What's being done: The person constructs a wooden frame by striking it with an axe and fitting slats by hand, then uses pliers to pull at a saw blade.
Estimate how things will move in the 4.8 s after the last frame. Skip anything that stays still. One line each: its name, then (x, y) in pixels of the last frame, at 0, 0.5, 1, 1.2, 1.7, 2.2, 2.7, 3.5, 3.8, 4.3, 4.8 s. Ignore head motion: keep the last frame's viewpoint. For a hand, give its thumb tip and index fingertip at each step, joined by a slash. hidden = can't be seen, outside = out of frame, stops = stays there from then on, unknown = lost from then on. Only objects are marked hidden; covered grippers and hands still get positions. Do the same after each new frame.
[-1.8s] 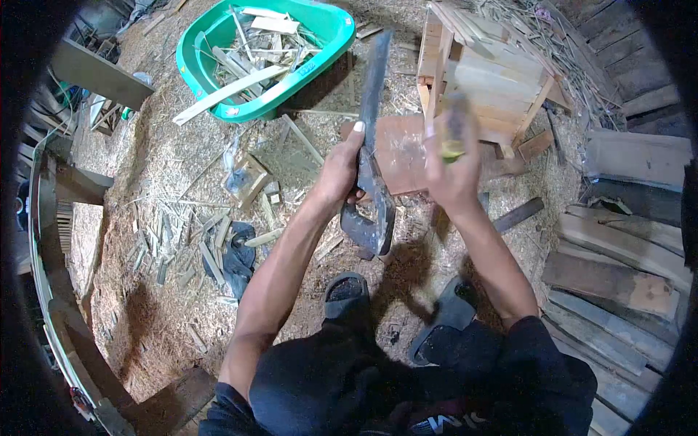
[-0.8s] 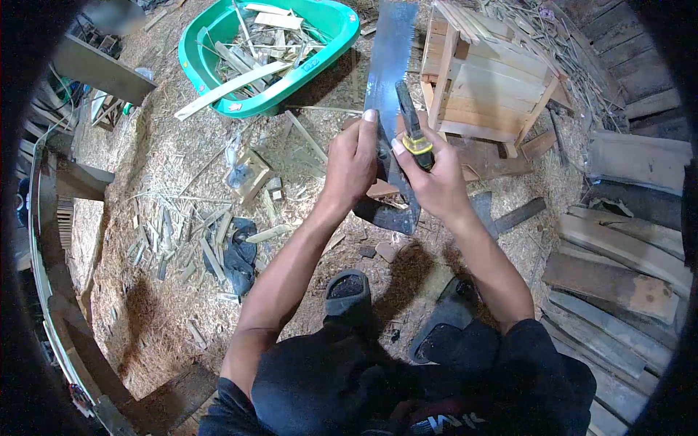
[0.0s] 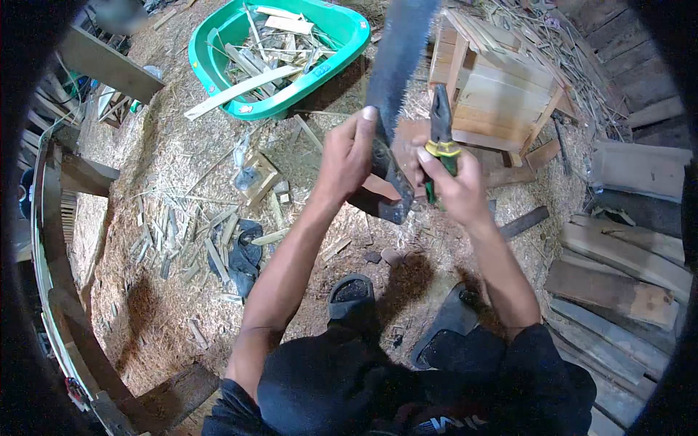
hand saw with dark handle: (384, 107) (370, 100) (382, 104) (377, 101) (363, 95) (369, 91) (386, 99) (395, 93) (336, 76) (349, 82) (356, 84)
pliers with green and yellow handles: (442, 147) (431, 169) (427, 169) (426, 169) (416, 166) (425, 161) (437, 164) (450, 161) (458, 160) (443, 156) (448, 165)
left hand: (370, 109)/(380, 133) (352, 100)/(354, 128) (369, 104)/(364, 123) (365, 103)/(361, 125) (347, 96)/(355, 125) (351, 94)/(367, 128) (365, 91)/(384, 128) (363, 88)/(380, 129) (312, 75)/(341, 99) (328, 82)/(348, 107) (336, 82)/(354, 102)
right hand: (419, 155)/(415, 155) (433, 185)/(435, 177) (432, 185)/(435, 174) (430, 185)/(433, 172) (419, 182)/(427, 163) (424, 169)/(434, 140) (431, 168)/(433, 141) (428, 149)/(451, 139) (446, 157)/(447, 137) (435, 177)/(422, 151) (444, 192)/(425, 165)

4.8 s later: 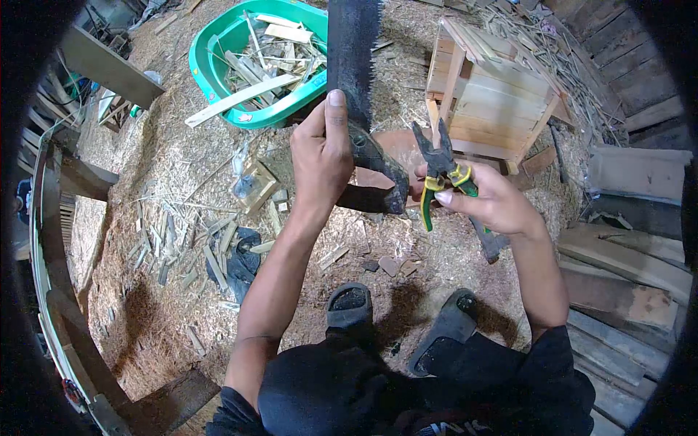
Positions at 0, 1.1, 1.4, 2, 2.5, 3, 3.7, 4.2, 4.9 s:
hand saw with dark handle: (354, 95) (398, 116) (408, 131) (386, 115) (388, 118) (391, 127) (369, 137) (380, 139) (387, 139)
pliers with green and yellow handles: (445, 174) (453, 196) (458, 197) (440, 196) (438, 197) (441, 201) (440, 167) (434, 158) (435, 167)
left hand: (335, 94)/(353, 113) (381, 118)/(372, 145) (390, 131)/(376, 157) (368, 114)/(363, 142) (369, 115)/(362, 149) (373, 127)/(360, 148) (355, 122)/(368, 161) (366, 124)/(383, 159) (373, 128)/(388, 166)
right hand: (440, 202)/(422, 175) (459, 220)/(443, 213) (464, 226)/(445, 223) (425, 226)/(445, 232) (429, 227)/(449, 235) (428, 234)/(447, 240) (434, 180)/(437, 145) (439, 166)/(436, 135) (431, 162)/(433, 136)

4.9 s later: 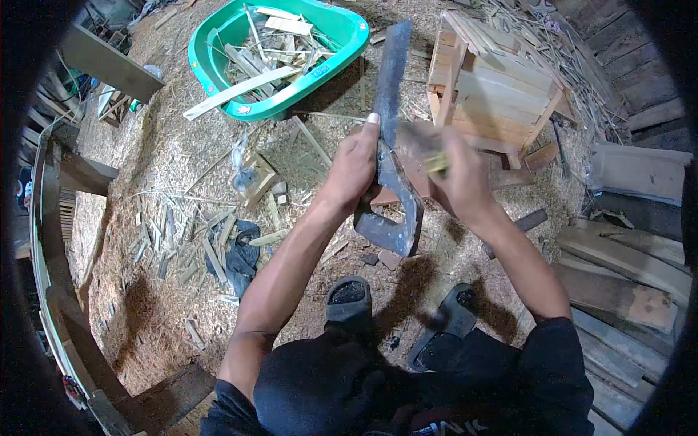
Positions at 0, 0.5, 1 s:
pliers with green and yellow handles: (435, 159) (415, 162) (421, 165)
right hand: (431, 154)/(433, 128) (423, 159)/(424, 130) (419, 166)/(422, 146)

